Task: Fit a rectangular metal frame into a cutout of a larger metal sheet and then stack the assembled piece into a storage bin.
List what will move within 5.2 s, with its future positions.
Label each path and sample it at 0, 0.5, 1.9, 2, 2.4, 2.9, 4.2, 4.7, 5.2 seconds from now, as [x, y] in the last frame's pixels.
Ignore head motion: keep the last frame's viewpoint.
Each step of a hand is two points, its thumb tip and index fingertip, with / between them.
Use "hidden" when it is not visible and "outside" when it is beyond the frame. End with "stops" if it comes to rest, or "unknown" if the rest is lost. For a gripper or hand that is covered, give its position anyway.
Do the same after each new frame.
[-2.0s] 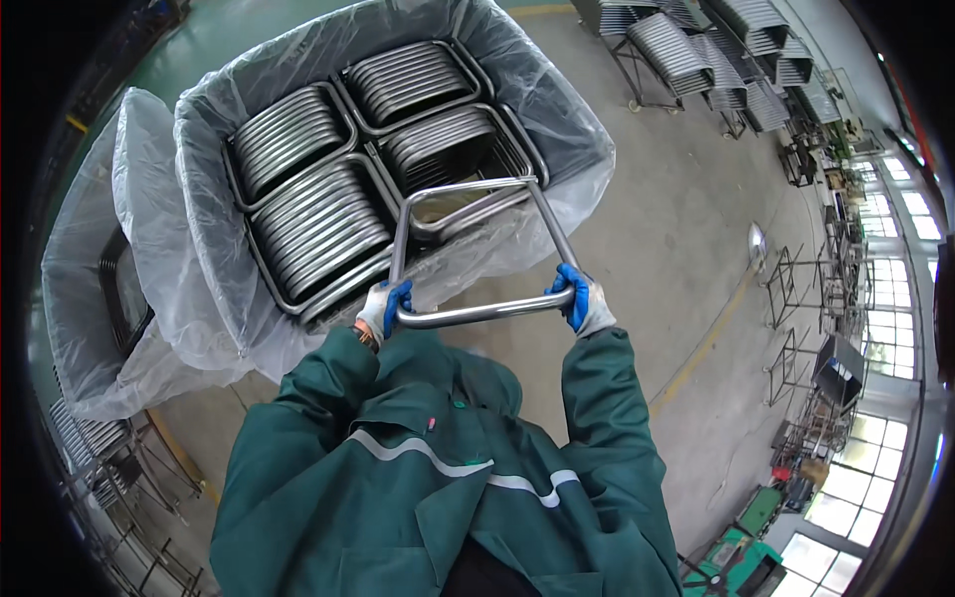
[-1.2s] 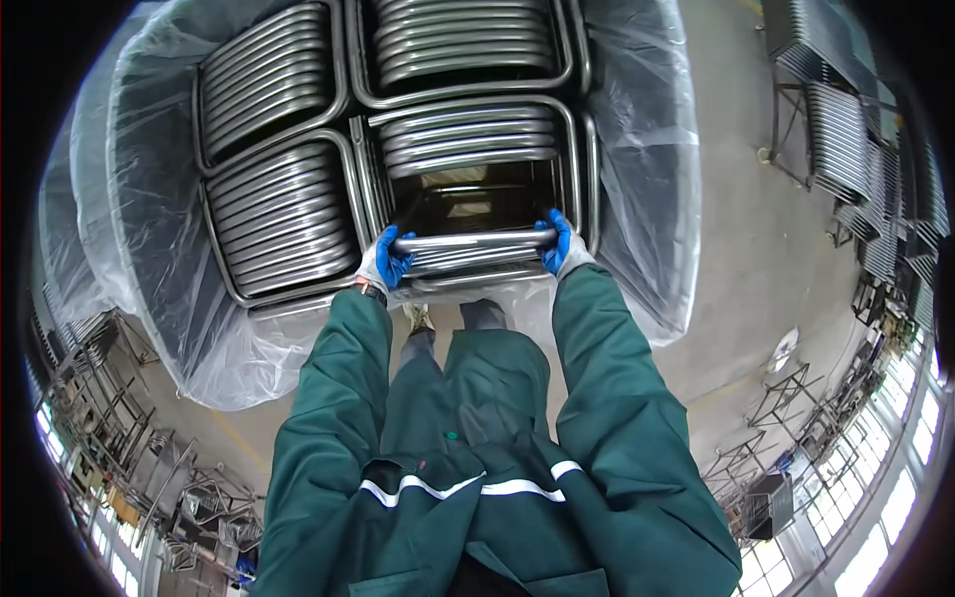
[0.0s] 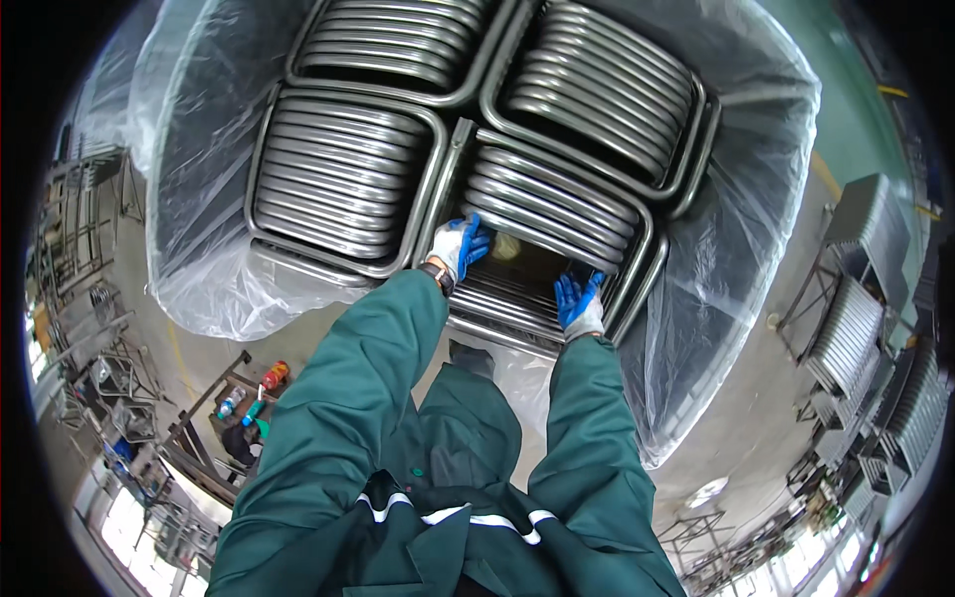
rectangular bent steel tube frame: hidden hidden hidden hidden hidden hidden [58, 234] [72, 188] [80, 188]
left hand: [474, 225]/[484, 224] [302, 346]/[315, 333] [131, 373]/[133, 370] [123, 361]/[125, 358] [103, 306]/[106, 301] [154, 387]/[154, 384] [58, 240]/[61, 237] [73, 194]/[73, 185] [81, 191]/[81, 185]
right hand: [597, 269]/[578, 263] [364, 323]/[356, 320] [88, 320]/[90, 321] [103, 290]/[104, 294] [128, 276]/[127, 285] [95, 292]/[99, 291] [59, 251]/[62, 247] [66, 286]/[70, 284] [70, 300]/[74, 300]

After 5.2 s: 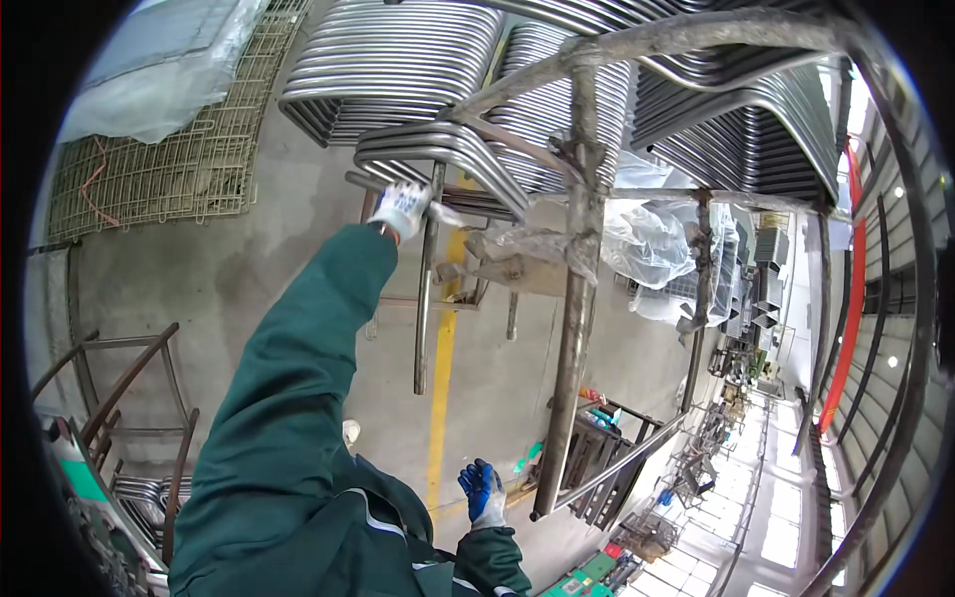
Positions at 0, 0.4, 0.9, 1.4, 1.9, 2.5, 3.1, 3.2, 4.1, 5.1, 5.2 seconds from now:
rectangular bent steel tube frame: [406, 199] [399, 313] [533, 488] [642, 510] [644, 513] [636, 484] [643, 479] [642, 478] [623, 480] stops
left hand: [413, 208]/[421, 193] [421, 342]/[424, 334] [560, 447]/[567, 440] [643, 496]/[647, 496] [651, 501]/[652, 499] [632, 471]/[631, 465] [639, 476]/[647, 471] stops
right hand: [490, 466]/[480, 462] [506, 469]/[496, 461] [532, 518]/[527, 512] [567, 516]/[563, 510] [613, 525]/[610, 524] [619, 501]/[616, 501] [622, 504]/[618, 503] [623, 503]/[619, 502] [642, 497]/[636, 497] [648, 489]/[652, 488] [649, 486]/[654, 484]

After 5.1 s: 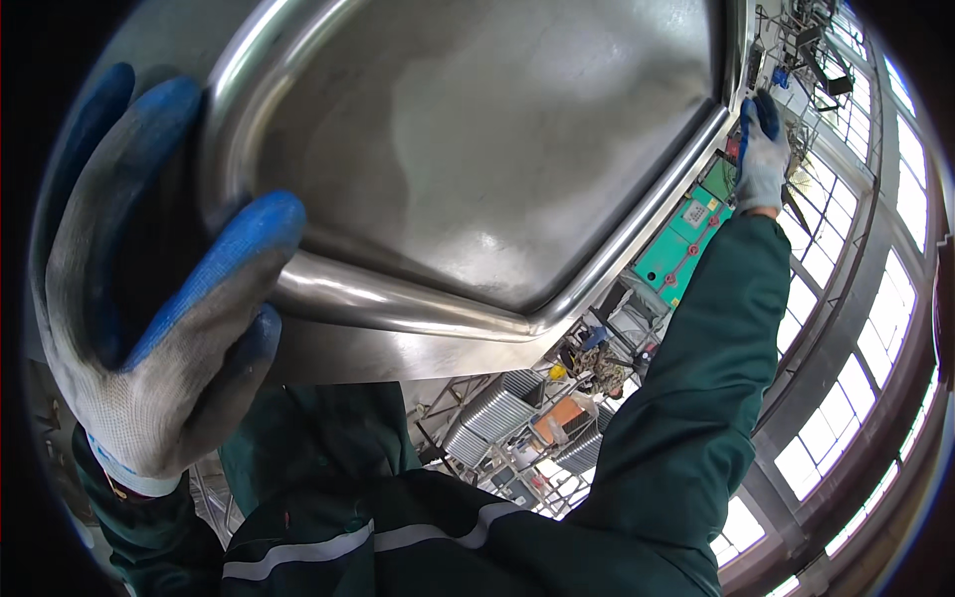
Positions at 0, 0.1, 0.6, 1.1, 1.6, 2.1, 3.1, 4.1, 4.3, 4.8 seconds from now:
rectangular bent steel tube frame: [477, 134] [481, 128] [502, 127] [568, 98] [715, 267] [808, 133] [588, 69] [570, 72] [570, 74] [563, 82]
left hand: [219, 313]/[268, 215] [223, 314]/[274, 217] [214, 304]/[258, 216] [275, 292]/[322, 215] [436, 447]/[503, 407] unknown
right hand: [731, 116]/[747, 110] [732, 99]/[750, 88] [725, 135]/[711, 129] [697, 161]/[672, 143] [552, 221]/[570, 205] [567, 235]/[568, 214] [552, 214]/[543, 210] [540, 275]/[534, 266] [540, 278]/[536, 271] [508, 311]/[517, 281]

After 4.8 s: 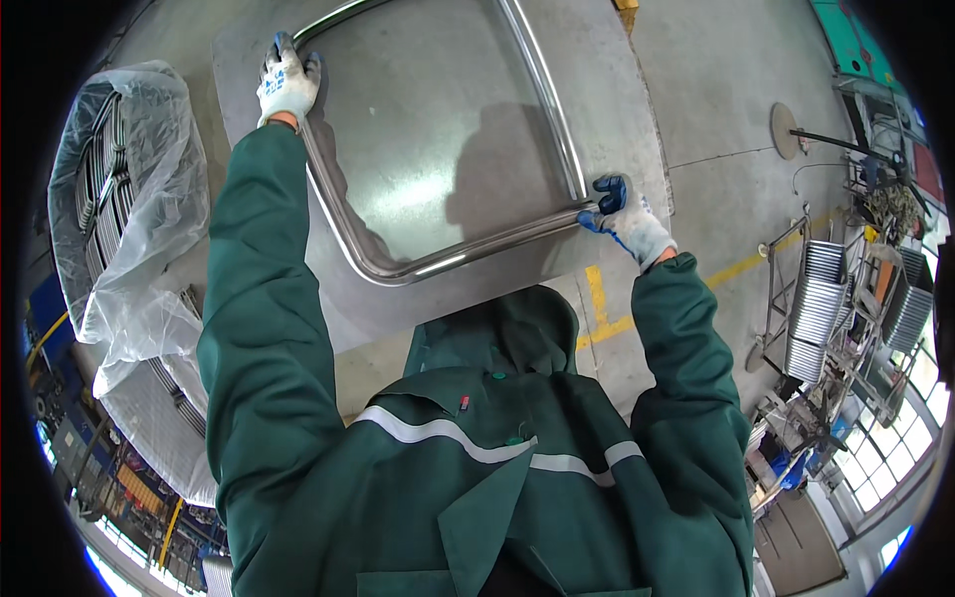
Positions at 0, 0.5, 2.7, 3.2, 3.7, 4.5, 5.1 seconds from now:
rectangular bent steel tube frame: [440, 127] [439, 127] [452, 152] [435, 143] [435, 139] [495, 224] [543, 324]
right hand: [584, 217]/[593, 192] [586, 213]/[599, 186] [554, 41]/[566, 44] [605, 218]/[609, 210] [605, 214]/[612, 207] [585, 280]/[606, 263] [566, 373]/[564, 382]

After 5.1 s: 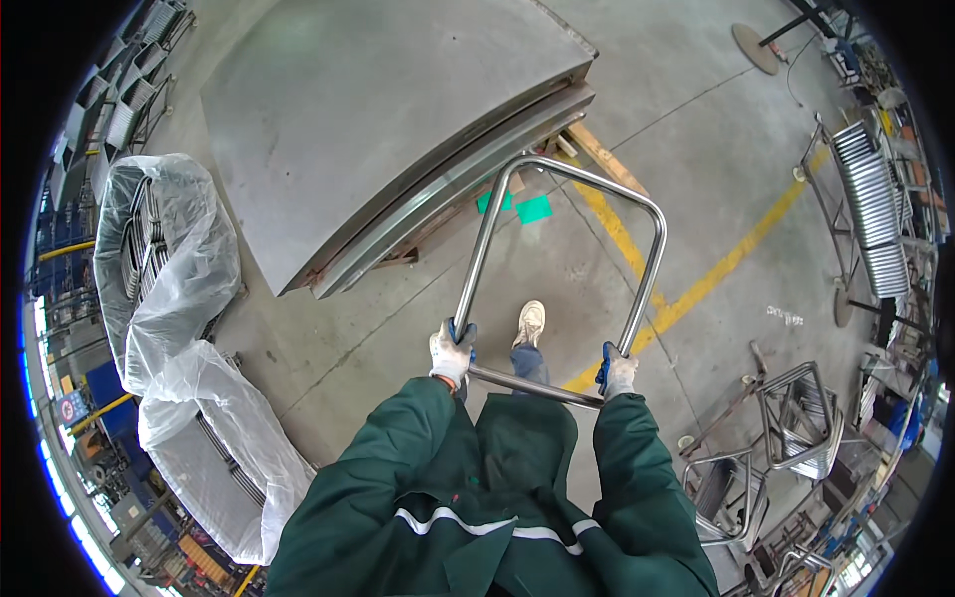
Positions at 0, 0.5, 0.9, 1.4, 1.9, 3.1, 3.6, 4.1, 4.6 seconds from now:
rectangular bent steel tube frame: [555, 278] [488, 236] [474, 221] [476, 225] [473, 219] [428, 126] [348, 85] [352, 88] [361, 92]
left hand: [469, 332]/[459, 328] [401, 278]/[400, 276] [389, 269]/[387, 268] [386, 279]/[382, 280] [384, 277]/[381, 277] [381, 261]/[354, 240] [321, 197]/[295, 194] [291, 132]/[256, 130] [270, 99]/[245, 97]
right hand: [608, 341]/[609, 354] [537, 281]/[536, 295] [523, 262]/[519, 276] [520, 267]/[518, 282] [516, 260]/[514, 277] [570, 130]/[574, 121] [473, 70]/[486, 56] [464, 59]/[486, 58] [474, 74]/[493, 64]

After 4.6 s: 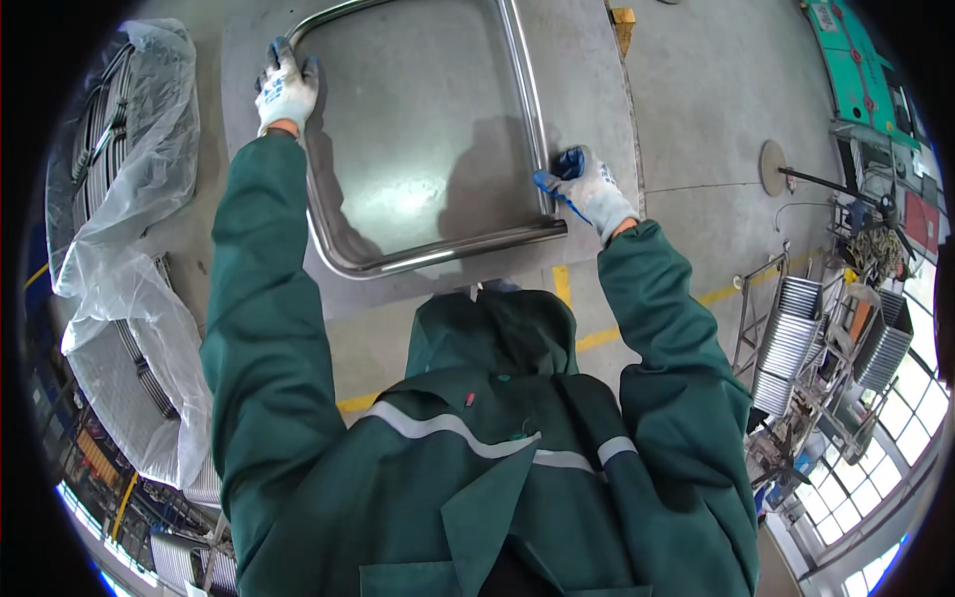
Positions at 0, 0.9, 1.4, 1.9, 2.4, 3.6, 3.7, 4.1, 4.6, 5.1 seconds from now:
rectangular bent steel tube frame: [422, 127] [414, 121] [413, 120] [420, 122] [421, 120] [411, 131] [415, 155] [392, 155] [427, 129] [403, 103]
left hand: [309, 62]/[278, 42] [419, 224]/[411, 187] [357, 151]/[331, 114] [316, 57]/[287, 34] [359, 151]/[353, 116] [393, 274]/[400, 240] [398, 297]/[406, 265] unknown
right hand: [543, 196]/[561, 177] [539, 146]/[560, 144] [541, 205]/[554, 172] [538, 241]/[566, 197] [543, 204]/[559, 181] [557, 170]/[559, 147] [564, 168]/[570, 137] [514, 136]/[514, 122] [533, 166]/[543, 168] [522, 135]/[548, 125]

